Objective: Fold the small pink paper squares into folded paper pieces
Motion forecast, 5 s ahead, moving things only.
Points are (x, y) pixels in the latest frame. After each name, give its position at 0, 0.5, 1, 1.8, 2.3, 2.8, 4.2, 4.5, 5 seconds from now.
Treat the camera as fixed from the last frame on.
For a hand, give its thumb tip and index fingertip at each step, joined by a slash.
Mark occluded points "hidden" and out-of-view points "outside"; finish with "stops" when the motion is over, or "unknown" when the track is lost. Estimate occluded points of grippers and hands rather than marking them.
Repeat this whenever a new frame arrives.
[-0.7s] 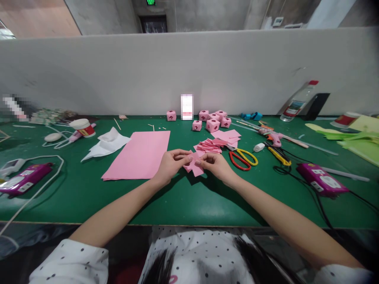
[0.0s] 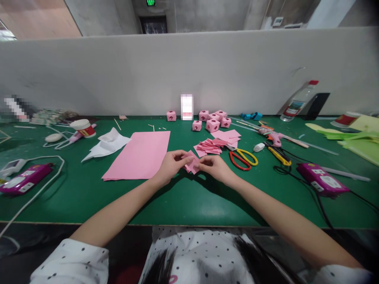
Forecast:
small pink paper square: hidden hidden hidden hidden hidden hidden hidden (231, 141) (220, 143)
left hand: (195, 158)/(193, 160) (196, 162)/(195, 164) (195, 162)/(194, 165) (194, 162)/(191, 165) (191, 157)/(192, 153) (189, 162)/(188, 165) (187, 158)/(187, 162) (186, 156)/(186, 158) (191, 166)/(194, 163)
right hand: (194, 165)/(196, 168) (197, 163)/(196, 164) (202, 160)/(202, 161) (198, 161)/(195, 162) (204, 154)/(202, 155) (198, 162)/(197, 163) (201, 157)/(200, 160) (229, 137)/(227, 137) (228, 142)/(226, 143)

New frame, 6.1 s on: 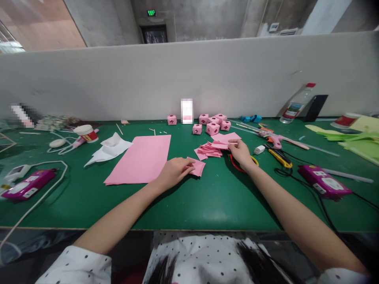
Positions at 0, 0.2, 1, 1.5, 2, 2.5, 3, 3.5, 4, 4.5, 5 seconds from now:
small pink folded paper: (197, 166) (197, 166) (193, 165) (190, 159) (193, 160) (196, 161) (197, 164) (197, 164) (197, 166) stops
small pink paper square: (220, 145) (219, 146) (201, 179) stops
left hand: (194, 169)/(196, 164) (197, 176)/(199, 172) (193, 163)/(196, 163) (187, 151)/(189, 157) (191, 155)/(191, 149) (196, 165)/(196, 159) (193, 160)/(191, 156) (194, 161)/(191, 157) (195, 163)/(191, 161) stops
right hand: (230, 145)/(228, 142) (228, 147)/(227, 143) (213, 152)/(209, 150) (194, 169)/(193, 158) (199, 164)/(195, 156) (200, 164)/(197, 160) (198, 162)/(197, 166) (196, 164)/(198, 170) (197, 162)/(199, 167) stops

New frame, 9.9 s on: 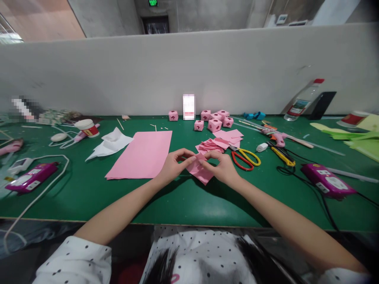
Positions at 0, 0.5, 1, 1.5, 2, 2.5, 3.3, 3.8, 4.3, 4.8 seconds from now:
small pink folded paper: (196, 163) (196, 163) (196, 163) (196, 163) (191, 168) (191, 169) (193, 166) (196, 165) stops

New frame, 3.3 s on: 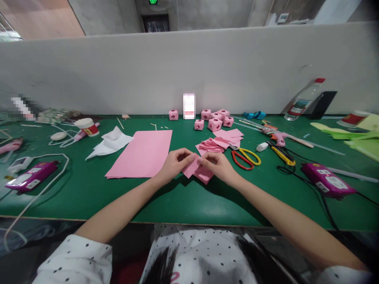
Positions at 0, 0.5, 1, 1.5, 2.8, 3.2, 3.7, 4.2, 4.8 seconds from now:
small pink folded paper: (193, 165) (196, 164) (197, 164) (197, 164) (197, 163) (198, 162) (197, 165) (204, 154) (201, 164)
left hand: (195, 155)/(195, 159) (197, 159)/(196, 161) (197, 159)/(196, 162) (198, 160)/(195, 163) (196, 159)/(195, 162) (194, 159)/(193, 162) (195, 160)/(195, 163) (189, 152)/(190, 154) (197, 163)/(196, 166)
right hand: (198, 160)/(198, 165) (201, 155)/(199, 158) (203, 154)/(203, 159) (200, 158)/(200, 159) (205, 156)/(205, 157) (210, 150)/(210, 153) (200, 160)/(198, 162) (211, 149)/(209, 151) (201, 161)/(200, 162)

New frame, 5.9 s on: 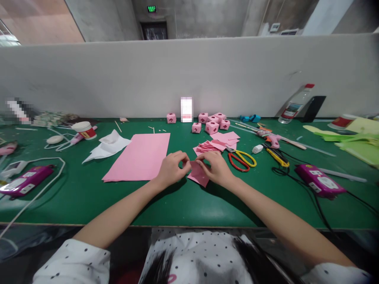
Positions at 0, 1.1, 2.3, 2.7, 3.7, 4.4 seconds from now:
small pink folded paper: (196, 166) (210, 141) (219, 146) stops
small pink paper square: (200, 177) (200, 177) (199, 166) (198, 164) (194, 163) (192, 160)
left hand: (189, 162)/(188, 165) (197, 168)/(195, 154) (194, 162)/(192, 155) (193, 162)/(192, 155) (193, 163)/(194, 157) (193, 155)/(192, 153)
right hand: (198, 162)/(196, 162) (216, 142)/(215, 140) (199, 163)/(207, 168) (201, 160)/(200, 162) (196, 162)/(196, 163) (199, 159)/(195, 157)

